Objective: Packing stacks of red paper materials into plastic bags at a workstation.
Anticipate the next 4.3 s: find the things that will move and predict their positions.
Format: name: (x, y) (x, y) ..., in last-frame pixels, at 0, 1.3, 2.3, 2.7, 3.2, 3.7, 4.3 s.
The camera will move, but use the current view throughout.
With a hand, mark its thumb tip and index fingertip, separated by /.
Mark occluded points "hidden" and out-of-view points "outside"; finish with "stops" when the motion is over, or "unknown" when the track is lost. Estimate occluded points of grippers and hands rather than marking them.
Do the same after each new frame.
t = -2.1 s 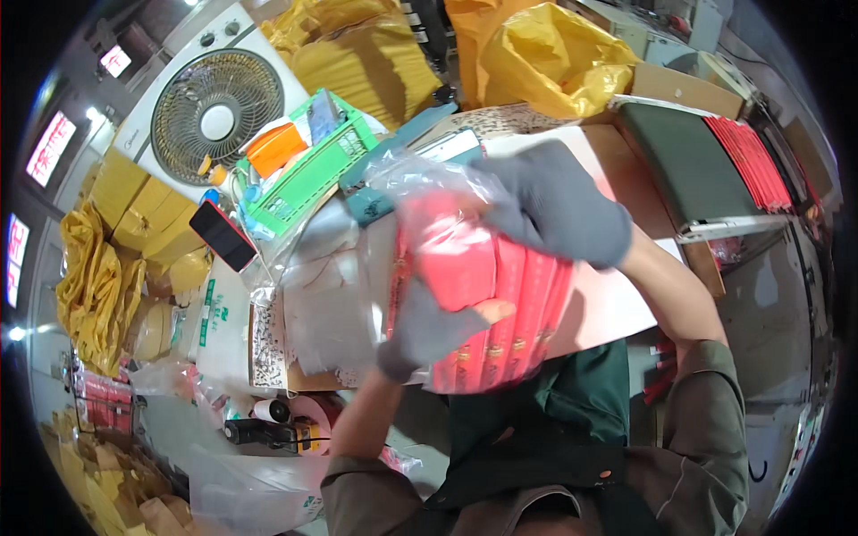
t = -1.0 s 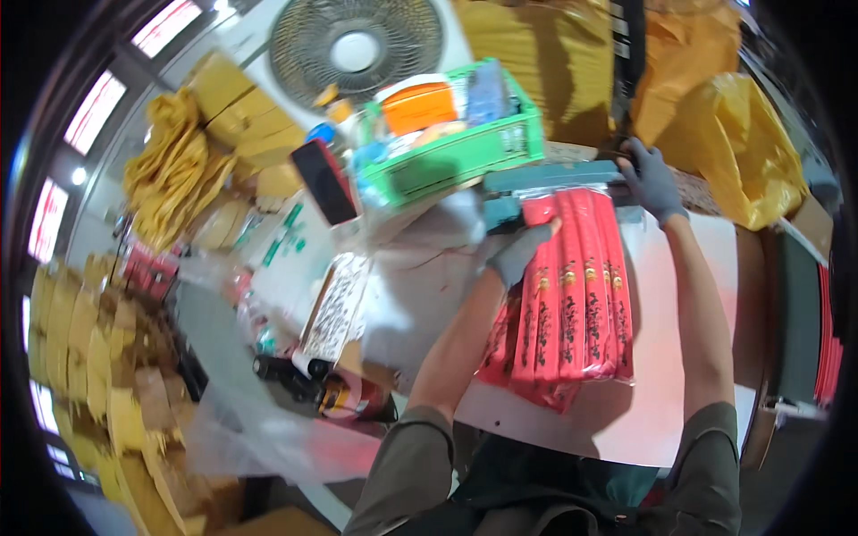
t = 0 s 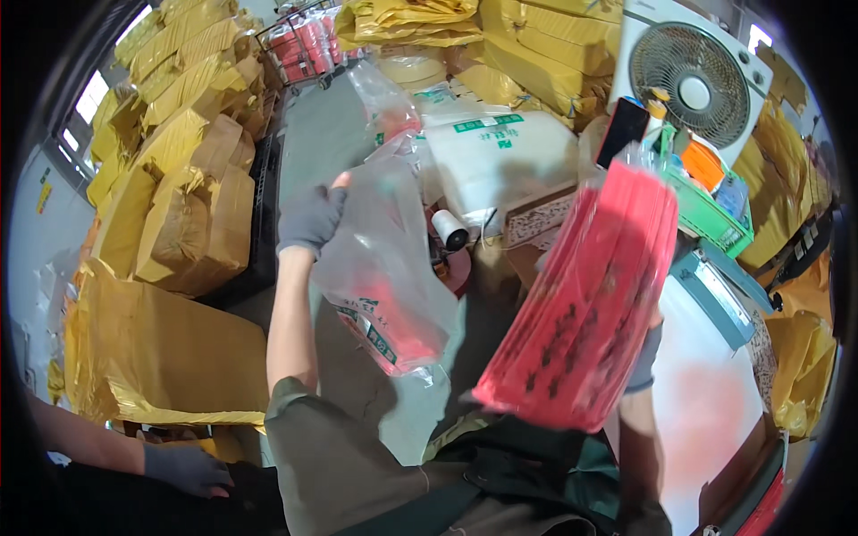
bagged pack of red paper sleeves: (590, 297) (420, 290) hidden hidden hidden hidden hidden
large translucent plastic sack: (382, 268) (411, 269) stops
stack of red paper sleeves: hidden hidden (730, 503) (740, 496) (716, 451) (664, 456) (709, 448)
left hand: (353, 179)/(334, 195) (323, 194)/(304, 138) (665, 468)/(704, 447) (713, 442)/(734, 410) (711, 432)/(729, 393) (661, 447)/(663, 435) (680, 443)/(703, 412)
right hand: (653, 302)/(624, 273) (491, 231)/(483, 209) unknown

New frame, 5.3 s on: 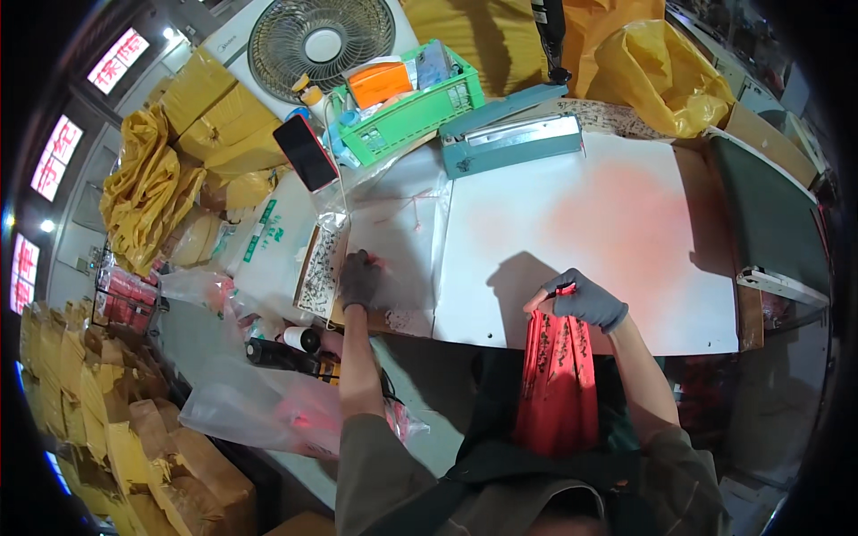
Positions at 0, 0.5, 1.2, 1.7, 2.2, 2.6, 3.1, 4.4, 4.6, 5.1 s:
teal heat sealer: (509, 134) (509, 134) (509, 134) (509, 134) (509, 134) (501, 125) (492, 132) (521, 132) stops
stack of red paper sleeves: (558, 379) (540, 382) (560, 371) (610, 324) (672, 296) (557, 210) (526, 167) (548, 221) stops
small clear plastic bag: (389, 255) (455, 252) (541, 283) (576, 290) (582, 274) (551, 216) (527, 189) (541, 213) stops
left hand: (376, 262)/(372, 258) (477, 299)/(479, 302) (526, 380)/(520, 368) (509, 291)/(512, 285) (554, 225)/(569, 209) (554, 203)/(550, 188) (503, 162)/(497, 156) (597, 223)/(589, 204) (603, 208)/(593, 190) (603, 206)/(593, 191)
right hand: (538, 311)/(527, 307) (517, 307)/(507, 299) (565, 340)/(573, 302) (658, 319)/(658, 293) (599, 263)/(617, 220) (547, 103)/(566, 77) (541, 98)/(552, 98) (606, 282)/(613, 271) (606, 276)/(612, 270) (598, 268)/(604, 258)

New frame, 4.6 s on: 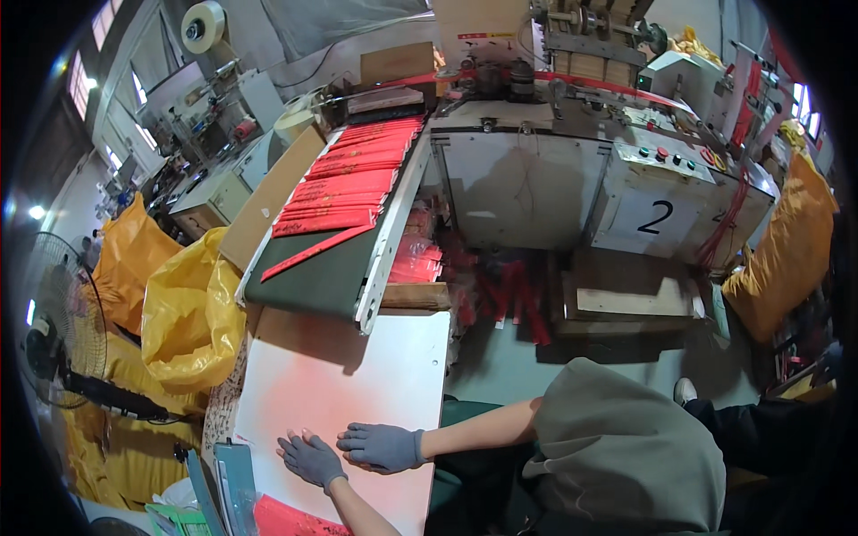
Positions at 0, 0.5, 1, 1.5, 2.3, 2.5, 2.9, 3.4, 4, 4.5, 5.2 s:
stack of red paper sleeves: (351, 177) (351, 177) (351, 177) (351, 177) (351, 177) (351, 177) (315, 271) (337, 265) (305, 367) (327, 414) (330, 488)
left hand: (305, 434)/(289, 435) (302, 435)/(290, 435) (304, 435)/(294, 436) (308, 434)/(297, 433) (311, 435)/(297, 433) (312, 435)/(298, 434) (311, 437)/(294, 437) (307, 422)/(287, 422) (297, 392)/(270, 401) (305, 407)/(295, 410) (405, 504)/(345, 493)
right hand: (361, 465)/(357, 458) (353, 471)/(345, 463) (356, 473)/(344, 465) (359, 470)/(346, 464) (363, 473)/(347, 464) (365, 475)/(346, 466) (299, 234)/(292, 213) (358, 171)/(372, 150) (295, 349)/(298, 314) (313, 403)/(311, 358) (409, 510)/(344, 453)

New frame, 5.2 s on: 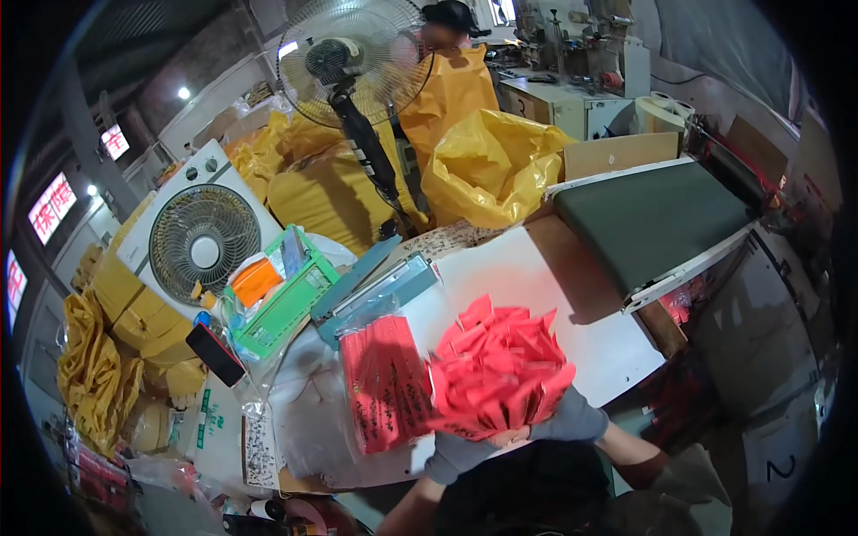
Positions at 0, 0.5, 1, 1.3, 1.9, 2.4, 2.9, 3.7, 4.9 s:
stack of red paper sleeves: (499, 368) (494, 432) (461, 488) (457, 492) (475, 490) (494, 485) (482, 461) (430, 425) (423, 333)
small clear plastic bag: hidden hidden hidden (312, 425) (347, 417) (373, 409) (467, 434) (447, 395) (427, 335)
left hand: (518, 434)/(494, 382) (521, 452)/(467, 375) (373, 431)/(377, 413) (304, 426)/(301, 426) (379, 442)/(380, 435) (446, 436)/(441, 435) (478, 512)/(480, 512) (413, 389)/(422, 370) (378, 307)/(376, 303)
right hand: (516, 440)/(522, 360) (506, 457)/(516, 356) (449, 435)/(446, 436) (445, 434)/(441, 435) (434, 439)/(416, 432) (447, 433)/(435, 412) (518, 481)/(511, 441) (461, 401)/(454, 356) (395, 247)/(408, 244)

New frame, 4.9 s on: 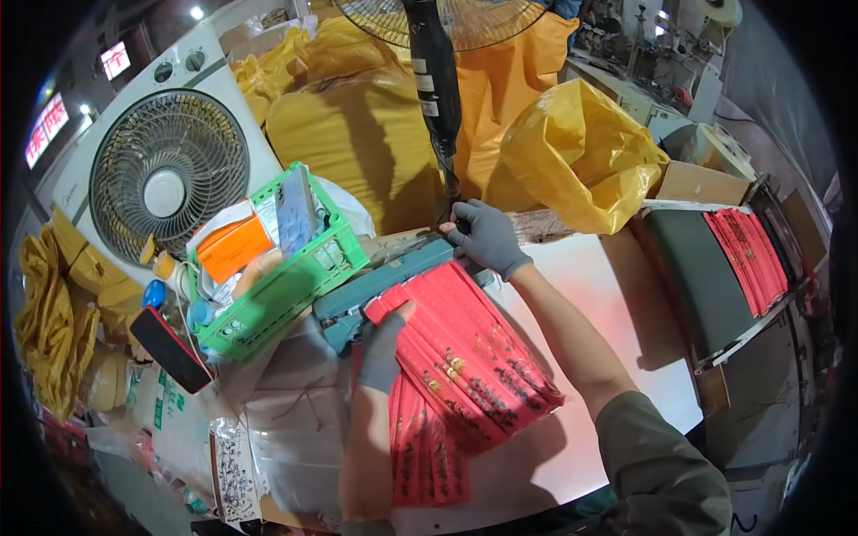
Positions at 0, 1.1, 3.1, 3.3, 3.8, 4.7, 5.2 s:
teal heat sealer: (383, 285) (401, 283) stops
stack of red paper sleeves: (426, 449) outside hidden hidden hidden hidden hidden
small clear plastic bag: (426, 449) outside hidden hidden hidden hidden hidden
stack of red paper sleeves: (466, 355) (446, 479) outside hidden hidden hidden hidden
small clear plastic bag: (464, 351) (442, 471) outside hidden hidden hidden hidden
stack of red paper sleeves: (747, 259) (747, 259) (747, 259) (747, 259) (674, 268) (627, 305) (568, 342)
left hand: (407, 310)/(400, 298) (407, 472)/(416, 456) unknown
right hand: (443, 227)/(459, 225) (490, 477)/(455, 463) outside (334, 517)/(312, 493) (712, 241)/(724, 232) (673, 294)/(680, 274) (596, 300)/(618, 278)

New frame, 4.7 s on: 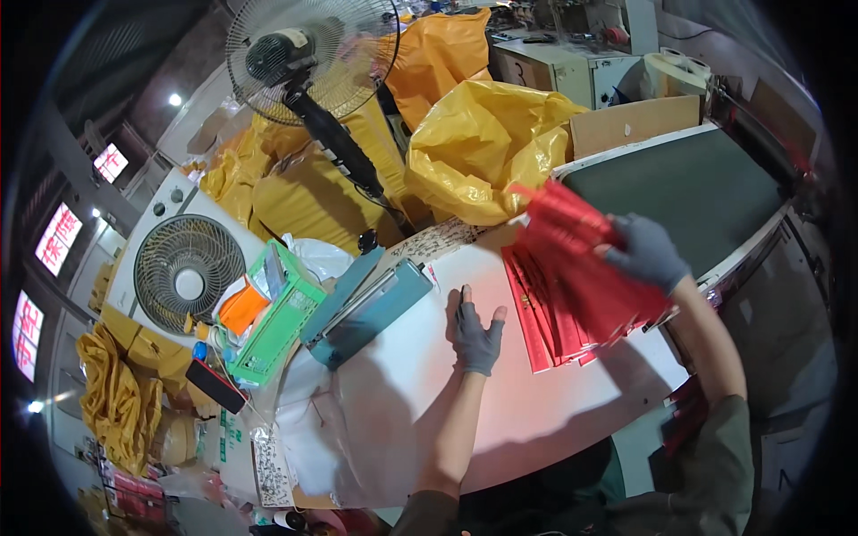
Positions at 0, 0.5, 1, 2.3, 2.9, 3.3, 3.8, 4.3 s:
stack of red paper sleeves: (583, 275) (534, 325) (519, 472) (482, 506) (482, 511) (488, 512) (477, 504) (469, 487)
small clear plastic bag: hidden hidden hidden hidden (312, 425) (373, 435) (380, 436) (453, 465)
left hand: (505, 311)/(468, 290) (501, 311)/(456, 295) (517, 498)/(510, 463) (359, 451)/(359, 440) (341, 456)/(351, 462) (374, 448)/(379, 448) (415, 486)/(410, 479) (451, 521)/(450, 521)
right hand: (599, 255)/(613, 230) (539, 280)/(570, 250) (530, 509)/(533, 441) (437, 468)/(436, 467) (425, 468)/(421, 466) (428, 470)/(415, 461) (408, 467)/(398, 434) (490, 519)/(483, 483)

